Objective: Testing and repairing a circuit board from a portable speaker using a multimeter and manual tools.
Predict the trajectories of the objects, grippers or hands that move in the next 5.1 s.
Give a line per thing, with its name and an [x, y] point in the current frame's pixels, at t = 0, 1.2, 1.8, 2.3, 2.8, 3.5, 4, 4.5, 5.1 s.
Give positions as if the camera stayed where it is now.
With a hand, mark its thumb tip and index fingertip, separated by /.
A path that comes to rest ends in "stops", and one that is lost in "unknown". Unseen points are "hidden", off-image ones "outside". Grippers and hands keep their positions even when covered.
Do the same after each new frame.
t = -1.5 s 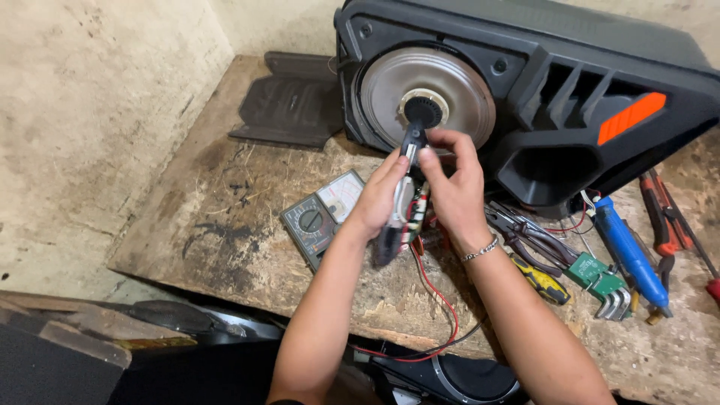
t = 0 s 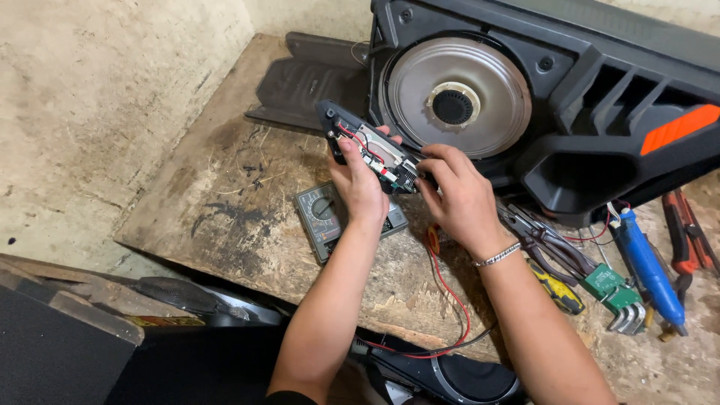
black control panel with circuit board: [371, 152] [358, 157] [375, 157] [370, 158] [366, 158] [367, 157] [362, 160] [353, 160] [355, 158]
dark-handled needle-nose pliers: [547, 244] [547, 244] [533, 238] [565, 247] [479, 247] [443, 217] [436, 220] [434, 220] [431, 212]
left hand: [342, 140]/[353, 130] [321, 141]/[334, 135] [327, 139]/[363, 133] [318, 141]/[355, 132] [314, 138]/[346, 133] [316, 136]/[343, 136] [307, 147]/[329, 142] [302, 144]/[321, 136] [304, 143]/[326, 137]
right hand: [419, 178]/[419, 168] [407, 176]/[407, 166] [555, 263]/[563, 235] [562, 263]/[566, 266] [480, 280]/[471, 266] [446, 245]/[453, 233] [436, 243]/[447, 236] [434, 246]/[440, 236] [434, 236]/[441, 227]

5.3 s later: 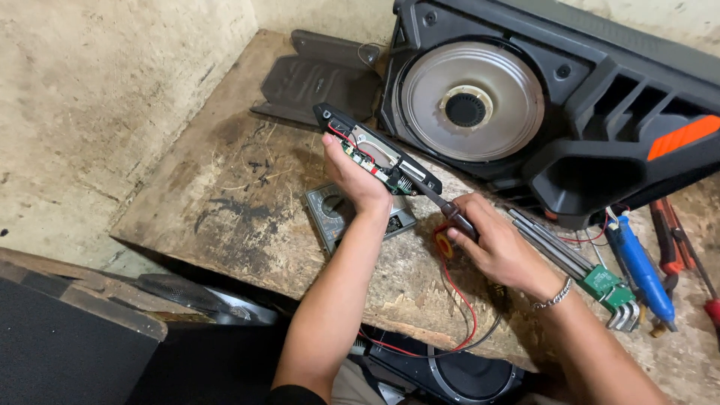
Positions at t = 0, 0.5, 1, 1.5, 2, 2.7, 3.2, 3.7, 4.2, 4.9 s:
black control panel with circuit board: [377, 153] [375, 155] [375, 154] [382, 151] [387, 149] [389, 149] [391, 148] [389, 150] [397, 154] [387, 147]
dark-handled needle-nose pliers: [449, 209] [448, 213] [449, 211] [454, 209] [480, 209] [506, 235] stops
left hand: [327, 137]/[348, 136] [320, 137]/[346, 143] [322, 138]/[346, 139] [334, 126]/[355, 139] [341, 123]/[363, 131] [356, 127]/[373, 134] [345, 144]/[350, 132] [336, 124]/[359, 125] [358, 114]/[378, 113] [339, 125]/[358, 132]
right hand: [449, 235]/[457, 226] [446, 237]/[454, 228] [453, 236]/[457, 233] [455, 232]/[455, 229] [487, 221]/[500, 207] [428, 187]/[425, 173] [435, 186]/[429, 173] [461, 174]/[454, 161] [429, 202]/[434, 199] [451, 168]/[453, 163]

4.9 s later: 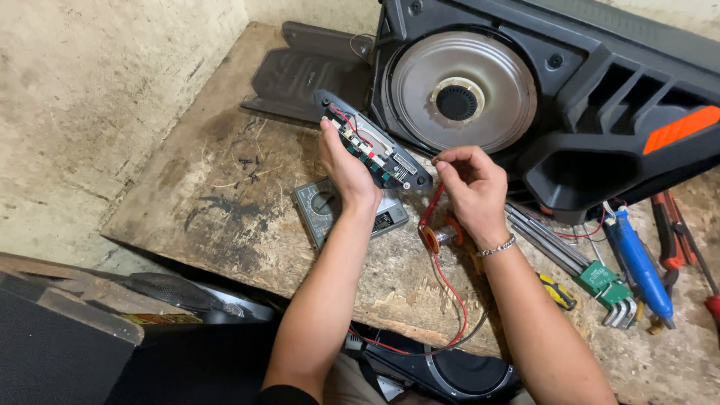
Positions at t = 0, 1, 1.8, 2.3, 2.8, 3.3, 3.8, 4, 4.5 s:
left hand: [322, 120]/[342, 127] [322, 123]/[344, 129] [321, 121]/[344, 129] [320, 117]/[343, 128] [320, 120]/[332, 130] [319, 121]/[330, 136] [323, 121]/[340, 133] [324, 125]/[339, 137] [325, 121]/[334, 130]
right hand: [440, 163]/[441, 159] [416, 171]/[418, 166] [413, 172]/[410, 166] [417, 170]/[415, 167] [415, 171]/[414, 169] [429, 163]/[426, 161] [420, 171]/[409, 169] [430, 164]/[422, 157] [421, 174]/[419, 167]

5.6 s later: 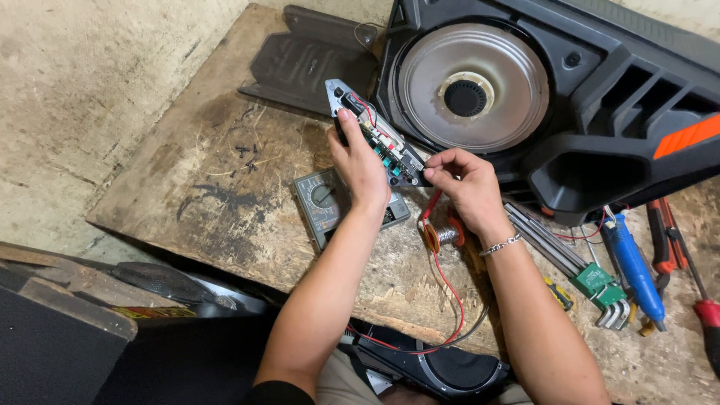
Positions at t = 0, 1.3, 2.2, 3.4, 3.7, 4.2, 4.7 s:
black control panel with circuit board: [378, 135] [376, 135] [387, 142] [385, 134] [391, 134] stops
yellow and black screwdriver: [557, 295] [557, 295] [557, 295] [519, 194] [514, 196] [508, 197] [506, 198]
left hand: [341, 113]/[354, 125] [338, 112]/[348, 120] [349, 118]/[382, 115] [409, 126]/[383, 118] [414, 129]/[391, 118] [415, 129]/[393, 119] [422, 136]/[394, 117]
right hand: [425, 174]/[428, 163] [422, 166]/[427, 166] [435, 178]/[447, 180] [531, 190]/[569, 180] [524, 191]/[553, 182] [516, 193]/[542, 184] [516, 195]/[530, 179]

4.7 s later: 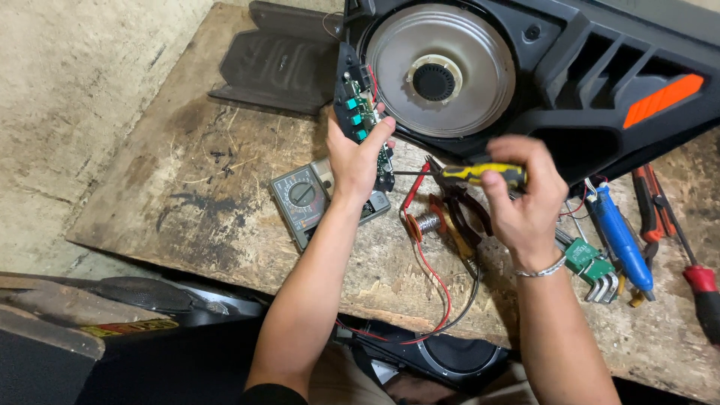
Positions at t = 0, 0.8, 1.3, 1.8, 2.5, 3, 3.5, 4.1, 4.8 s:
black control panel with circuit board: [364, 118] [360, 113] [349, 116] [352, 114] [351, 120] [388, 118] [417, 181] [425, 166] [382, 118]
yellow and black screwdriver: [472, 174] [471, 171] [483, 168] [465, 180] [476, 156] [460, 123] [459, 133] [473, 121] [471, 155]
left hand: [391, 119]/[362, 103] [389, 119]/[359, 100] [370, 114]/[348, 100] [371, 114]/[352, 101] [339, 115]/[344, 96] [395, 129]/[383, 94] [426, 145]/[412, 102] [441, 159]/[443, 150] [383, 117]/[386, 103]
right hand: [485, 170]/[499, 154] [480, 175]/[493, 159] [491, 176]/[500, 169] [472, 184]/[476, 184] [512, 169]/[515, 125] [480, 160]/[467, 139] [487, 150]/[466, 154] [482, 148]/[474, 130] [479, 176]/[484, 161]

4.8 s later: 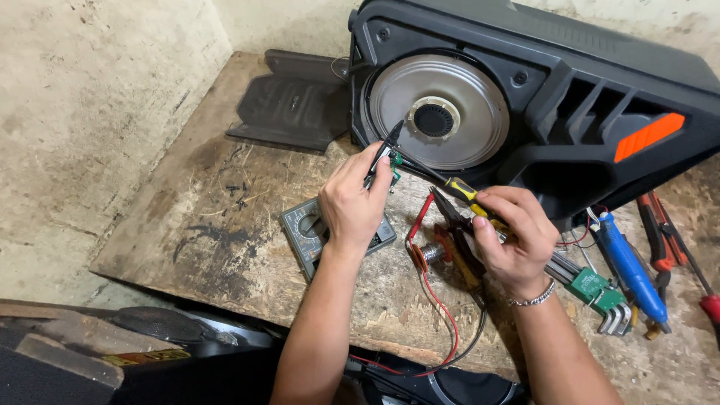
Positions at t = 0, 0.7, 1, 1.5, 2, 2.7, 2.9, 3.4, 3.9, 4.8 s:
black control panel with circuit board: [382, 160] [383, 159] [385, 159] [386, 159] [385, 157] [387, 160] [390, 161] [399, 165] [402, 166] [335, 164]
yellow and black screwdriver: [466, 194] [465, 192] [473, 191] [476, 184] [467, 193] [464, 197] [468, 199] [464, 209] [463, 205] [478, 206]
left hand: [384, 159]/[386, 147] [384, 158]/[386, 147] [385, 160]/[388, 147] [386, 160]/[388, 150] [386, 161]/[388, 150] [388, 162]/[389, 151] [391, 164]/[391, 153] [401, 169]/[401, 156] [397, 168]/[399, 155] [279, 151]/[300, 131]
right hand: [475, 213]/[479, 198] [479, 210]/[480, 194] [496, 201]/[509, 180] [499, 197]/[511, 182] [498, 195]/[487, 189] [488, 195]/[480, 200] [474, 205]/[482, 197] [462, 217]/[472, 196] [475, 204]/[465, 196] [400, 193]/[399, 184]

